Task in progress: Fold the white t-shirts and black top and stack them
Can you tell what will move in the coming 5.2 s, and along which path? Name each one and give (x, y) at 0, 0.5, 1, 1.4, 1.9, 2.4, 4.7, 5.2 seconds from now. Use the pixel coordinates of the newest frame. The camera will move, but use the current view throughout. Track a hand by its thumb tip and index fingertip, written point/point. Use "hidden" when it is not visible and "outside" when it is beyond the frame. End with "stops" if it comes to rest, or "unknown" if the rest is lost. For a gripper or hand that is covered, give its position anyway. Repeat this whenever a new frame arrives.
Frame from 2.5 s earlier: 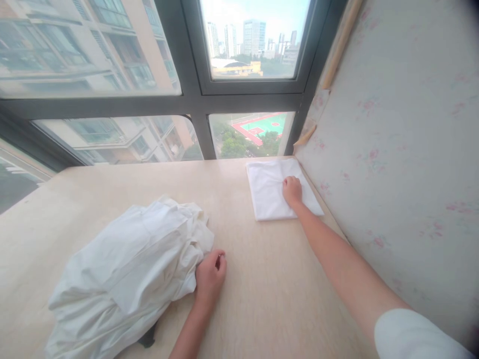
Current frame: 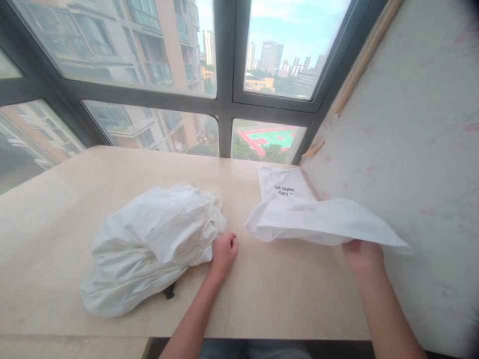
white t-shirt with black lettering: (314, 216) (294, 201) (194, 220) (150, 229) (97, 277) stops
white t-shirt with small chest logo: hidden hidden (279, 204) (279, 204) (279, 204) (296, 176) hidden (160, 224)
right hand: (364, 222)/(350, 211) (314, 173)/(295, 174) unknown

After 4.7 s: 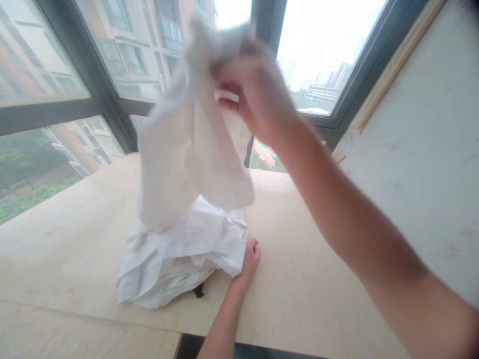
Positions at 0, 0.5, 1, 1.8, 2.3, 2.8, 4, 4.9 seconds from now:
left hand: (255, 247)/(259, 249) (256, 247)/(260, 248) (260, 245)/(262, 246) (288, 270)/(285, 285) (288, 270)/(285, 285) (247, 246)/(245, 259) (286, 272)/(280, 286) (287, 271)/(282, 287)

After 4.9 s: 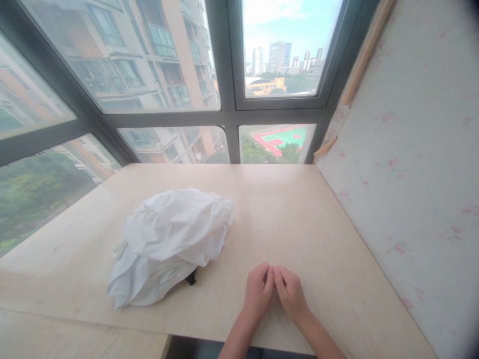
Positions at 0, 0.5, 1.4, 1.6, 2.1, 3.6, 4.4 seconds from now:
white t-shirt with small chest logo: (178, 225) (178, 225) (188, 221) (194, 213) (307, 286) (296, 292) (293, 300)
left hand: (272, 268)/(268, 285) (272, 269)/(269, 285) (159, 202)/(157, 196) (178, 184)/(174, 175) (310, 342)/(334, 328) (240, 292)/(239, 280) (244, 316)/(248, 305)

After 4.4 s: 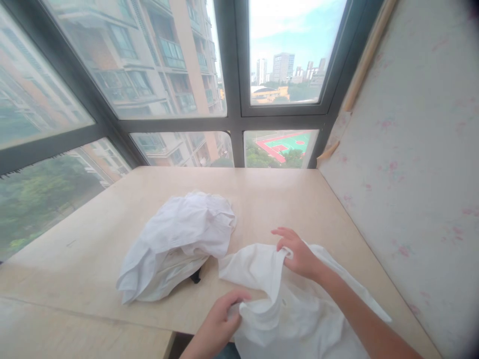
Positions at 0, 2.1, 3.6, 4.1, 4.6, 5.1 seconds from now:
white t-shirt with small chest logo: (296, 299) (286, 228) (280, 251) (281, 245) stops
left hand: (247, 313)/(251, 303) (252, 154)/(247, 149) (232, 204)/(226, 202) (226, 188)/(222, 186) (245, 298)/(243, 290) (224, 319)/(229, 315)
right hand: (281, 255)/(278, 255) (317, 147)/(329, 151) (306, 224)/(307, 215) (307, 225)/(308, 216) (367, 284)/(368, 275) (392, 343)/(373, 320)

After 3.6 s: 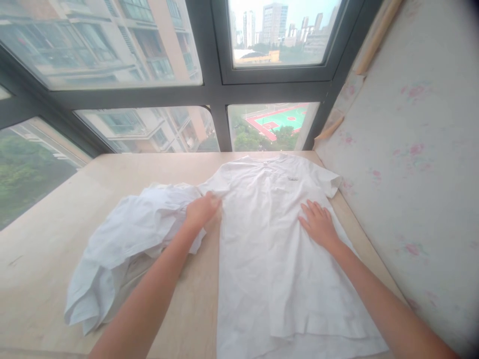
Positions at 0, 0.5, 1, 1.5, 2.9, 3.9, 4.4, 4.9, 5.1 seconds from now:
white t-shirt with small chest logo: (273, 249) (274, 241) (278, 244) (276, 244) (274, 254) (269, 249) (269, 240) (264, 234) (262, 234)
left hand: (218, 201)/(210, 197) (209, 180)/(205, 178) (235, 316)/(232, 305) (211, 343)/(217, 335) (211, 293)/(214, 276) (236, 198)/(230, 188) (257, 207)/(256, 195) (392, 346)/(387, 343) (394, 336)/(389, 336)
right hand: (302, 217)/(302, 206) (303, 219)/(303, 208) (369, 286)/(368, 274) (391, 345)/(372, 320) (335, 274)/(326, 260) (299, 196)/(301, 187) (307, 175)/(309, 170) (309, 187)/(309, 177) (311, 191)/(311, 181)

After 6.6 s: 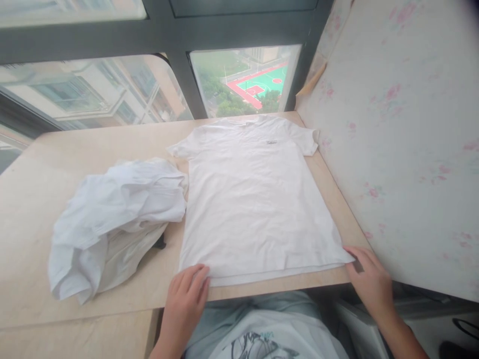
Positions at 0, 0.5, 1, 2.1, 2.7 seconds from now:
white t-shirt with small chest logo: (254, 197) (255, 197) (255, 200) (248, 201) (244, 202)
left hand: (204, 281)/(211, 270) (169, 282)/(175, 280) (173, 290)/(179, 286) (234, 215)/(233, 202) (342, 262)/(336, 263)
right hand: (351, 260)/(344, 249) (358, 256)/(354, 247) (361, 258)/(356, 248) (303, 164)/(306, 155) (304, 117)/(308, 120)

